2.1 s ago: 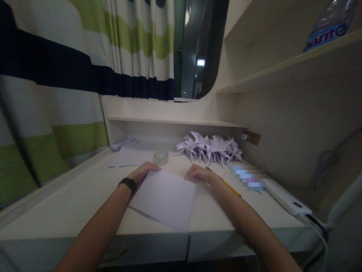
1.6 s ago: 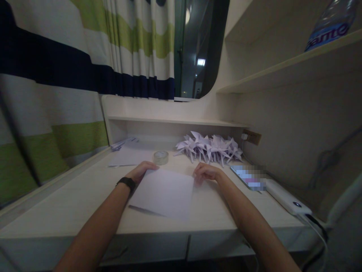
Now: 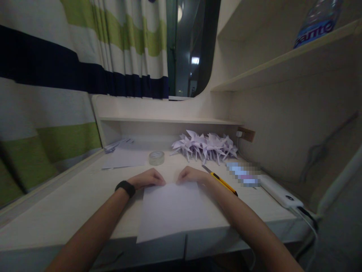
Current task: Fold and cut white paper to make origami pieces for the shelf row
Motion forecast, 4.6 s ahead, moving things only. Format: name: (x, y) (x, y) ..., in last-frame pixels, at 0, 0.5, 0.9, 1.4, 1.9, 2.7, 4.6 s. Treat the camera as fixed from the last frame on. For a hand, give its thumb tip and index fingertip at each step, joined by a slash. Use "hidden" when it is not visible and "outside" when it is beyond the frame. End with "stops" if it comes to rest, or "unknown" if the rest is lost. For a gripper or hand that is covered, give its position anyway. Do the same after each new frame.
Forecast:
white paper sheet: (173, 208) (177, 205) (185, 197) (174, 197) (173, 205) (170, 203) (180, 179)
left hand: (165, 185)/(161, 189) (164, 185)/(162, 189) (157, 180)/(154, 184) (164, 173)/(163, 177) (167, 184)/(164, 186) (166, 182)/(163, 184) (158, 169)/(155, 173)
right hand: (178, 185)/(179, 185) (180, 182)/(181, 183) (187, 176)/(188, 176) (181, 177)/(182, 178) (178, 186)/(178, 187) (184, 181)/(184, 182) (191, 158)/(193, 160)

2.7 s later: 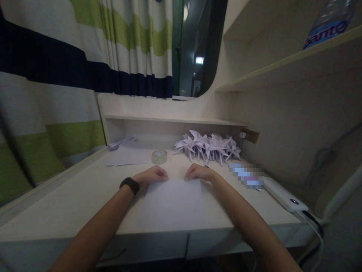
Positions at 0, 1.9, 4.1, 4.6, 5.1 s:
white paper sheet: (172, 202) (183, 179) (175, 174) (177, 177) (175, 179)
left hand: (168, 181)/(166, 183) (161, 167)/(158, 171) (160, 170)/(159, 169) (159, 176)/(163, 166) (161, 172)/(163, 166)
right hand: (187, 181)/(186, 181) (194, 158)/(195, 160) (200, 163)/(196, 165) (189, 168)/(189, 161) (188, 168)/(189, 161)

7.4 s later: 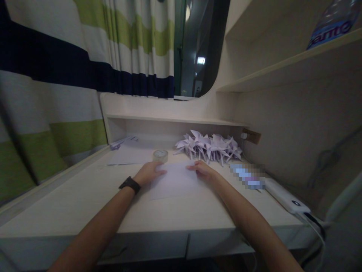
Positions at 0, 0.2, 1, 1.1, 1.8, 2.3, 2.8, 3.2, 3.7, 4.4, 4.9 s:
white paper sheet: (175, 181) (174, 181) (174, 178) (175, 178) (175, 181) (172, 182) (168, 185) (169, 183) (169, 183) hidden hidden
yellow and black utility knife: (220, 182) (220, 182) (220, 182) (220, 182) (216, 179) (196, 180) (191, 184) (192, 184) (193, 188) (192, 192) (192, 194)
left hand: (165, 171)/(163, 165) (166, 168)/(165, 171) (167, 168)/(165, 170) (167, 168)/(165, 170) (168, 167)/(169, 167) (167, 167)/(168, 168) (168, 170)/(168, 165) (184, 187)/(188, 180) (186, 189)/(189, 180) unknown

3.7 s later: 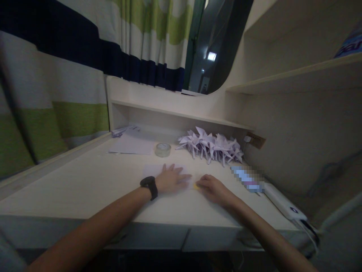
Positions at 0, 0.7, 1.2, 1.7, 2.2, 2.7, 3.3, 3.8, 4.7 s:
yellow and black utility knife: (201, 185) (200, 188) (200, 191) (200, 192) (201, 193) (199, 193) (197, 195) (194, 196) (205, 197)
right hand: (200, 190)/(195, 187) (198, 190)/(194, 189) (198, 192)/(196, 193) (198, 193)/(197, 197) (199, 195)/(197, 197) (199, 195)/(196, 197) (195, 196)/(193, 198) (192, 196)/(190, 199) (203, 199)/(199, 198)

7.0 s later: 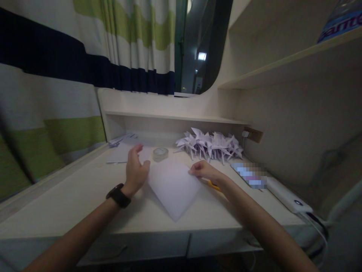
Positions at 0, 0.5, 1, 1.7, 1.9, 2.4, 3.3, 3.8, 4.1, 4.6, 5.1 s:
white paper sheet: (175, 187) (176, 191) (172, 189) (170, 185) (169, 185) (168, 186) (166, 189) (166, 191) hidden hidden hidden
yellow and black utility knife: (216, 187) (216, 187) (216, 187) (207, 188) (202, 191) (199, 192) (196, 199) (196, 202) (195, 203) (197, 205) (194, 207)
left hand: (149, 160)/(149, 150) (178, 170)/(181, 171) (173, 165)/(173, 169) (173, 162)/(172, 167) (172, 163)/(170, 166) (179, 179)/(181, 172) (182, 194)/(184, 182) (183, 195)/(186, 183) unknown
right hand: (188, 173)/(194, 177) (188, 175)/(192, 176) (204, 175)/(205, 174) (211, 190)/(204, 187) (201, 194)/(195, 191) (200, 195)/(196, 194) (198, 201)/(194, 199) (199, 203)/(195, 204) (200, 203)/(196, 205) (202, 206)/(200, 209) (200, 208)/(198, 212)

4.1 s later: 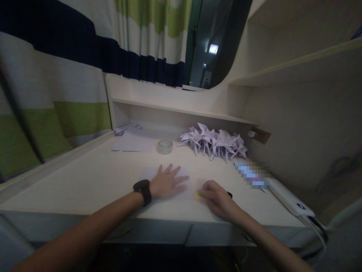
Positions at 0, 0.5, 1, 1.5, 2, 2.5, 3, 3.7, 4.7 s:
white paper sheet: hidden hidden hidden (169, 183) (168, 184) (167, 185) (165, 183) (157, 181) (174, 167)
yellow and black utility knife: (201, 196) (203, 198) (200, 200) (196, 201) (191, 204) (195, 202) (226, 180) (233, 181) (243, 188)
right hand: (203, 197)/(198, 198) (204, 200)/(202, 203) (202, 202)/(199, 205) (200, 203)/(198, 207) (193, 206)/(192, 208) (196, 205)/(190, 201) (226, 180)/(224, 182) (230, 181)/(233, 183) (187, 162)/(188, 164)

